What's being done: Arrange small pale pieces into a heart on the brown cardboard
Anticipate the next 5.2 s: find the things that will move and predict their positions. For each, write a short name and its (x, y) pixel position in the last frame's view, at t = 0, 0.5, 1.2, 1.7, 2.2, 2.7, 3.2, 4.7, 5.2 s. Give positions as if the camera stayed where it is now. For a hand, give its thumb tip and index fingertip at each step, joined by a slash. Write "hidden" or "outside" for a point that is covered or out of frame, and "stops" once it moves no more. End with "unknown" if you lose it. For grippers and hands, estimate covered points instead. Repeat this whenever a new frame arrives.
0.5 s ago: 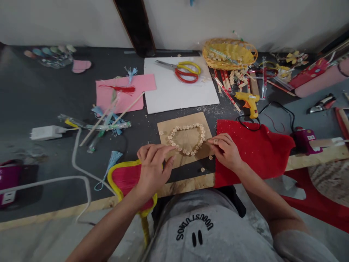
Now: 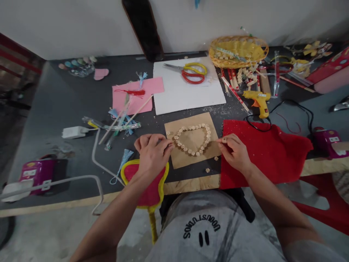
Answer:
left hand: (171, 144)/(171, 144) (172, 140)/(172, 139) (172, 142)/(175, 145) (172, 141)/(175, 145) (174, 145)/(178, 145) (175, 144)/(178, 146) (178, 146)/(182, 147) (186, 151)/(188, 150) (185, 149)/(186, 149)

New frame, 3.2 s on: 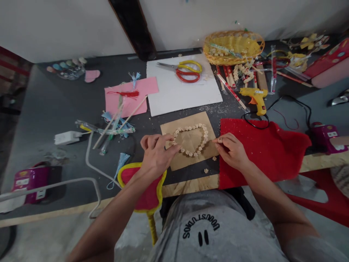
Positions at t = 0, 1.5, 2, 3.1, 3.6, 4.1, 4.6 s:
left hand: (175, 147)/(179, 149) (183, 152)/(185, 151) (182, 150)/(184, 151) (187, 154)/(189, 152) (179, 163)/(184, 164) (192, 168)/(196, 159) (193, 166)/(191, 162)
right hand: (217, 144)/(213, 145) (216, 144)/(213, 146) (217, 144)/(213, 145) (217, 144)/(213, 145) (213, 150)/(209, 151) (206, 156)/(204, 156) (205, 153)/(200, 154)

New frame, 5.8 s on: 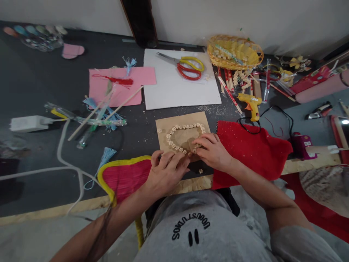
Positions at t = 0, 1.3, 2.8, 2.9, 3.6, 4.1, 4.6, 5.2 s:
right hand: (194, 152)/(194, 154) (197, 150)/(195, 150) (215, 125)/(206, 124) (214, 127)/(208, 125) (208, 134)/(206, 135) (210, 130)/(205, 130) (207, 127)/(205, 128) (220, 118)/(215, 122)

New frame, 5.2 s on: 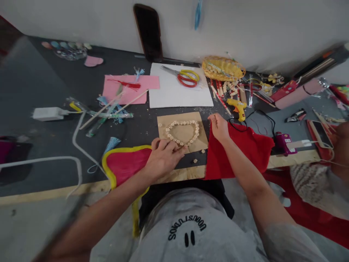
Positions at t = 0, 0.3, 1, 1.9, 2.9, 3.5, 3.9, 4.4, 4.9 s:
right hand: (211, 115)/(208, 121) (213, 115)/(209, 119) (187, 116)/(182, 116) (179, 125)/(179, 124) (184, 116)/(185, 116) (200, 115)/(199, 118) (196, 121)/(194, 120) (198, 116)/(197, 115) (197, 117)/(195, 116)

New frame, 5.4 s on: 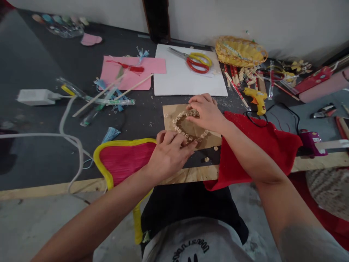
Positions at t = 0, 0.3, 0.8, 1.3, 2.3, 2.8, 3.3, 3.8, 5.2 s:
left hand: (189, 149)/(197, 144) (190, 149)/(197, 144) (190, 149)/(196, 143) (191, 149)/(196, 144) (191, 149)/(196, 143) (190, 150)/(195, 145) (191, 150)/(197, 144) (191, 151)/(191, 148) (181, 140)/(188, 138)
right hand: (187, 117)/(187, 113) (184, 117)/(180, 113) (179, 118)/(177, 120) (179, 119)/(172, 119) (177, 120)/(173, 121) (189, 119)/(183, 114) (214, 128)/(210, 125) (200, 143)/(197, 142) (203, 141)/(199, 137)

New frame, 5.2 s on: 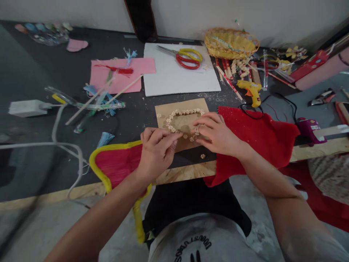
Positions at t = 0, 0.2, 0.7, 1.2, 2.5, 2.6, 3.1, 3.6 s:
small pale flower piece: (211, 144) (211, 144) (211, 144) (211, 144) hidden hidden (153, 106) (152, 104)
left hand: (174, 139)/(182, 136) (173, 138)/(178, 135) (163, 151)/(168, 146) (202, 156)/(204, 147) (150, 102)/(148, 102) (150, 102)/(150, 102) (152, 107)/(152, 104) (159, 120)/(165, 116)
right hand: (197, 138)/(193, 134) (214, 134)/(209, 131) (242, 140)/(236, 141) (236, 144)/(232, 145) (238, 145)/(233, 145) (239, 145)/(233, 145) (234, 145)/(230, 145) (227, 131)/(222, 129)

